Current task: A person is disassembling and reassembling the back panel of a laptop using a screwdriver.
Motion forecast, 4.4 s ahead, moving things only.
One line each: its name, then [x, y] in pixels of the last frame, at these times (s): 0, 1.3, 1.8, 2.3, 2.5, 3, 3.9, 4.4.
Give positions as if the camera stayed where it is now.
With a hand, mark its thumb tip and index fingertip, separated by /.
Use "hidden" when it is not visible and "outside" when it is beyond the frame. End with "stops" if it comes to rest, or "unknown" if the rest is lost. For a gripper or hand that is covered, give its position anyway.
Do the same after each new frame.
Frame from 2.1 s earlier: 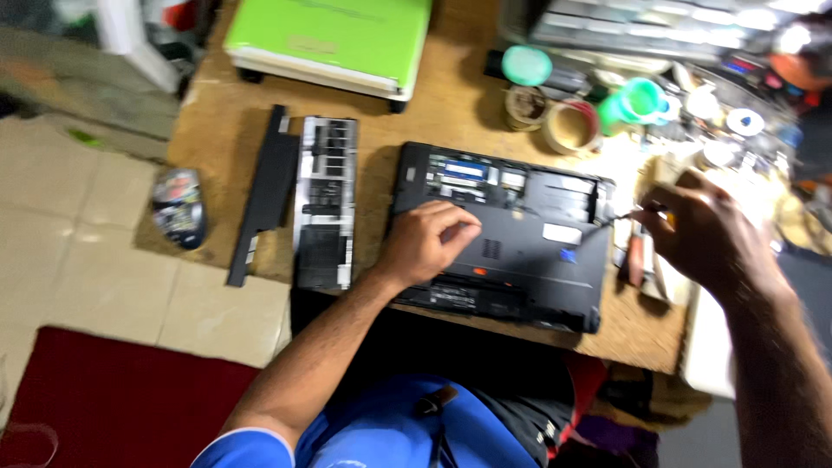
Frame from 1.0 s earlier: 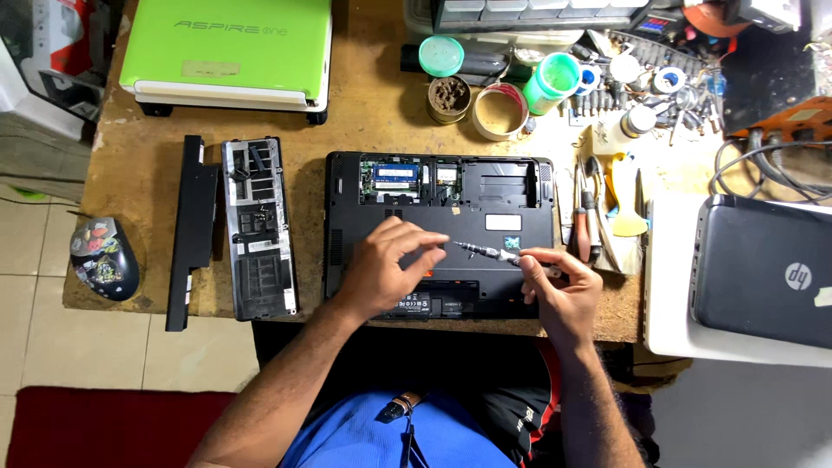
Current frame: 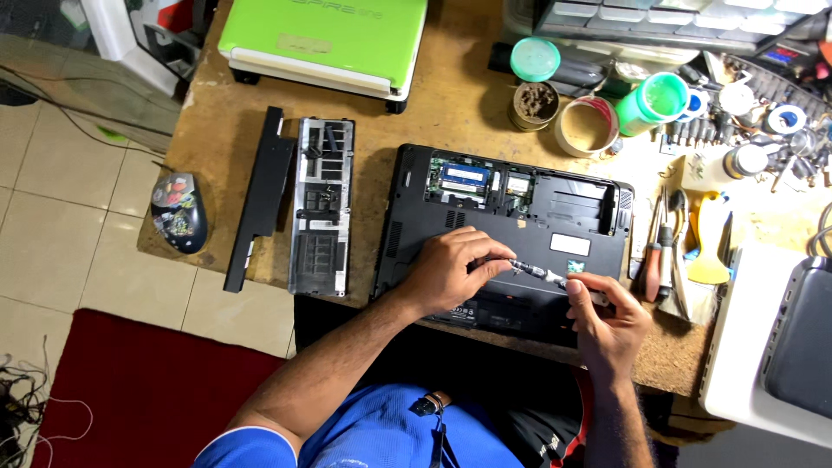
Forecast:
silver and black precision screwdriver: [551, 277] [384, 158] stops
orange-handled screwdriver: [654, 248] [664, 236] [672, 244] [695, 245] [661, 238] [447, 191] [418, 189] [423, 185]
left hand: [512, 263]/[514, 257] [372, 224]/[378, 210] [298, 188]/[298, 184] [333, 182]/[327, 179] [324, 167]/[324, 177] [393, 195]/[391, 192] stops
right hand: [572, 284]/[572, 279] [643, 248]/[667, 247] [675, 245]/[680, 244] [699, 249]/[707, 242] [653, 253]/[676, 230] [452, 190]/[451, 183] [419, 192]/[412, 191] [427, 185]/[422, 182]

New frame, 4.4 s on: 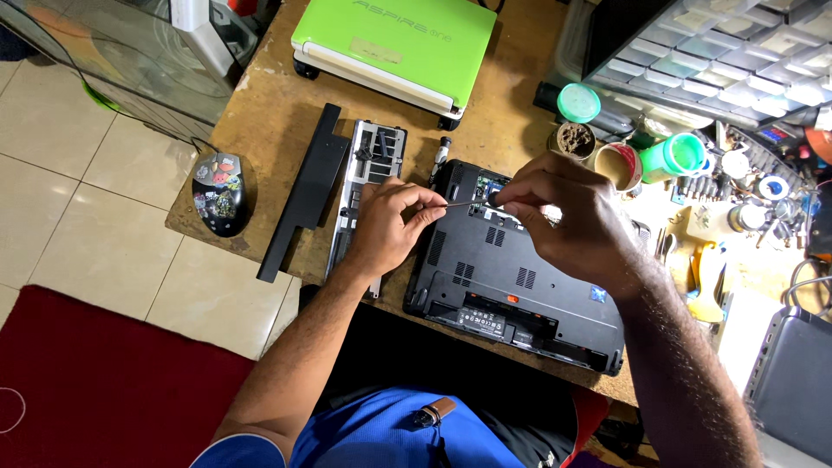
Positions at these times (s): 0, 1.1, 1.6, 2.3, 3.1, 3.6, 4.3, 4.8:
orange-handled screwdriver: [495, 200] [440, 183] [436, 183] [444, 188] [450, 193] [491, 212] [528, 242] [515, 270]
left hand: [445, 209]/[442, 205] [441, 220]/[442, 204] [449, 196]/[442, 199] [455, 201]/[445, 199] [372, 182]/[384, 175] [380, 191]/[375, 189] [382, 184]/[381, 184] [442, 265]/[449, 255]
right hand: [505, 201]/[504, 198] [460, 198]/[453, 196] [458, 192]/[443, 174] [451, 198]/[444, 184] [467, 199]/[469, 193] [501, 220]/[499, 207] [533, 250]/[535, 235] [519, 275]/[523, 262]

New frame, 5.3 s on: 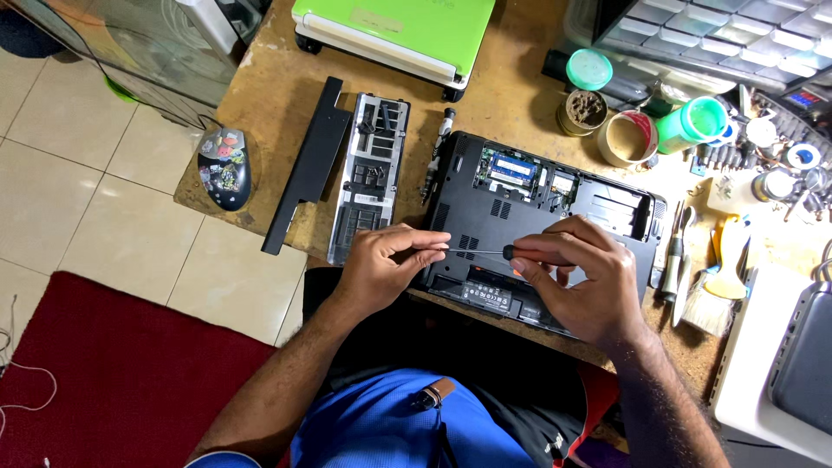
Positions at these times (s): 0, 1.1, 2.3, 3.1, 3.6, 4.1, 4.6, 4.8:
orange-handled screwdriver: [511, 252] [442, 254] [432, 268] [421, 275] [422, 269] [451, 262] [480, 254] [565, 258]
left hand: [443, 249]/[448, 236] [448, 284]/[452, 260] [462, 273]/[447, 263] [443, 268]/[437, 272] [443, 261]/[440, 270] [379, 177]/[386, 168] [388, 164]/[385, 163] [444, 194]/[443, 208]
right hand: [514, 257]/[516, 244] [476, 266]/[474, 279] [449, 267]/[461, 263] [445, 267]/[431, 265] [456, 267]/[445, 274] [471, 269]/[441, 258] [488, 274]/[479, 279] [579, 273]/[573, 262]

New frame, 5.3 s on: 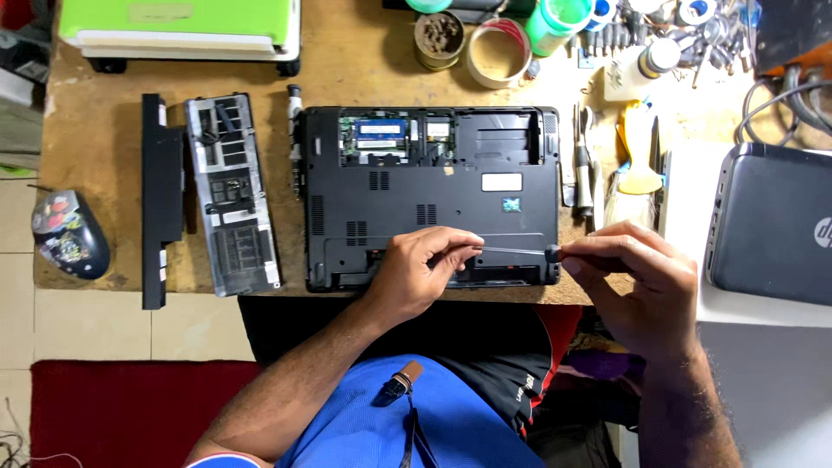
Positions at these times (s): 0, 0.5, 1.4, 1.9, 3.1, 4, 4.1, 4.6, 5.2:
orange-handled screwdriver: [554, 254] [564, 250] [533, 253] [483, 258] hidden [493, 261] [491, 261] [483, 260] [486, 265]
left hand: [477, 253]/[481, 245] [486, 259]/[485, 255] [481, 270]/[491, 258] [492, 257]/[490, 253] [471, 257]/[488, 262] [500, 270]/[498, 261] [495, 270]/[504, 259] [497, 266]/[498, 259] [499, 269]/[487, 251]
right hand: [563, 260]/[567, 253] [573, 256]/[566, 251] [551, 267]/[535, 256] [515, 269]/[485, 262] [516, 287]/[466, 262] [496, 285]/[470, 229] [492, 270]/[478, 238] [479, 267]/[481, 232] [501, 274]/[475, 238]

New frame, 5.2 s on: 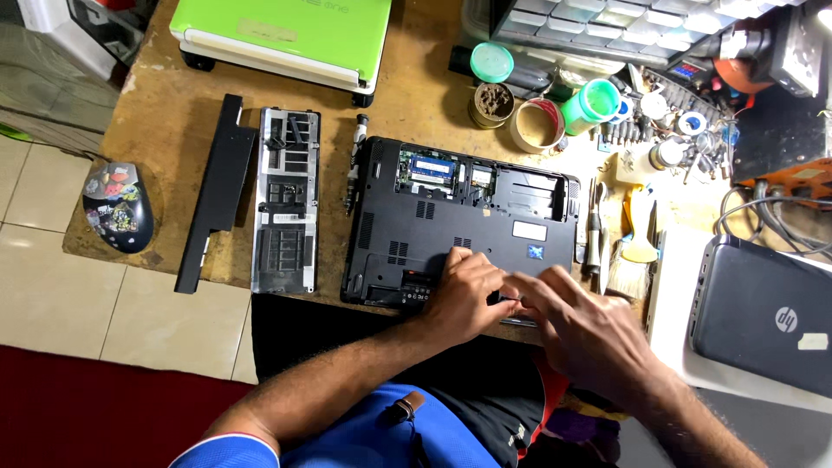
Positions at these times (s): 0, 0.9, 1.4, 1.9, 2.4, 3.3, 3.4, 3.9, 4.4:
orange-handled screwdriver: [517, 302] [543, 280] [553, 276] [571, 209] [520, 193] [526, 187] [526, 187] [527, 187] [517, 185]
small black plastic bracket: [295, 131] [295, 131] [403, 172] [518, 216] hidden hidden hidden hidden hidden
left hand: [521, 309]/[512, 291] [278, 150]/[280, 149] [309, 139]/[307, 135] [503, 210]/[498, 204] [486, 200]/[487, 194] [491, 197]/[486, 194] [491, 196]/[485, 192] [484, 198]/[483, 194] [481, 197]/[484, 193]
right hand: [530, 312]/[510, 276] [555, 289]/[557, 279] [564, 288]/[569, 272] [534, 221]/[548, 198] [504, 201]/[508, 189] [512, 194]/[515, 184] [512, 193]/[516, 183] [514, 194]/[516, 185] [507, 198]/[510, 179]

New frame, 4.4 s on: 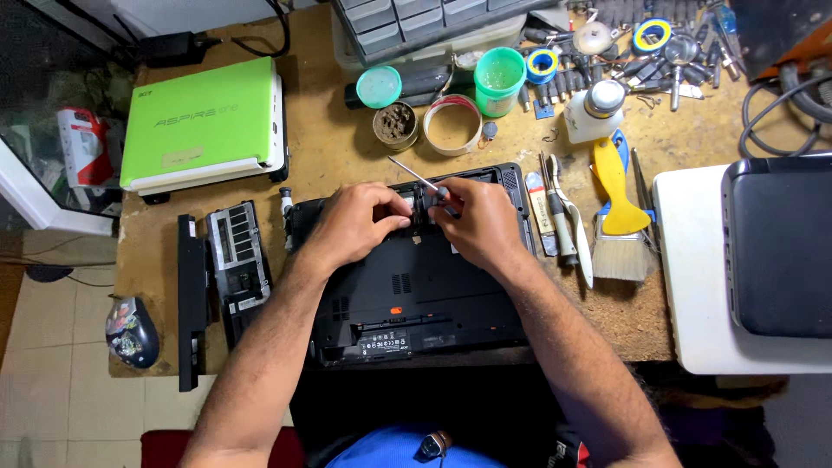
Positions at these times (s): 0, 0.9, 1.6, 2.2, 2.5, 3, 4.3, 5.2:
orange-handled screwdriver: [442, 194] [468, 212] [462, 229] [465, 232] [463, 235] [480, 228] [565, 245] [567, 246]
laptop access panel cover, black with foil lining: [242, 281] [242, 281] [236, 282] [214, 266] [218, 260] [191, 267] [444, 254] [447, 252]
left hand: [406, 221]/[409, 216] [208, 280]/[211, 278] [239, 304]/[202, 282] [208, 286]/[201, 263] [217, 281]/[207, 260] [190, 297]/[179, 268] [289, 271]/[284, 266] [261, 264]/[260, 253]
right hand: [435, 212]/[433, 190] [445, 209]/[443, 209] [436, 226]/[440, 224] [440, 229]/[443, 228] [438, 231]/[440, 229] [459, 218]/[447, 212] [513, 241]/[523, 210] [513, 242]/[524, 211]

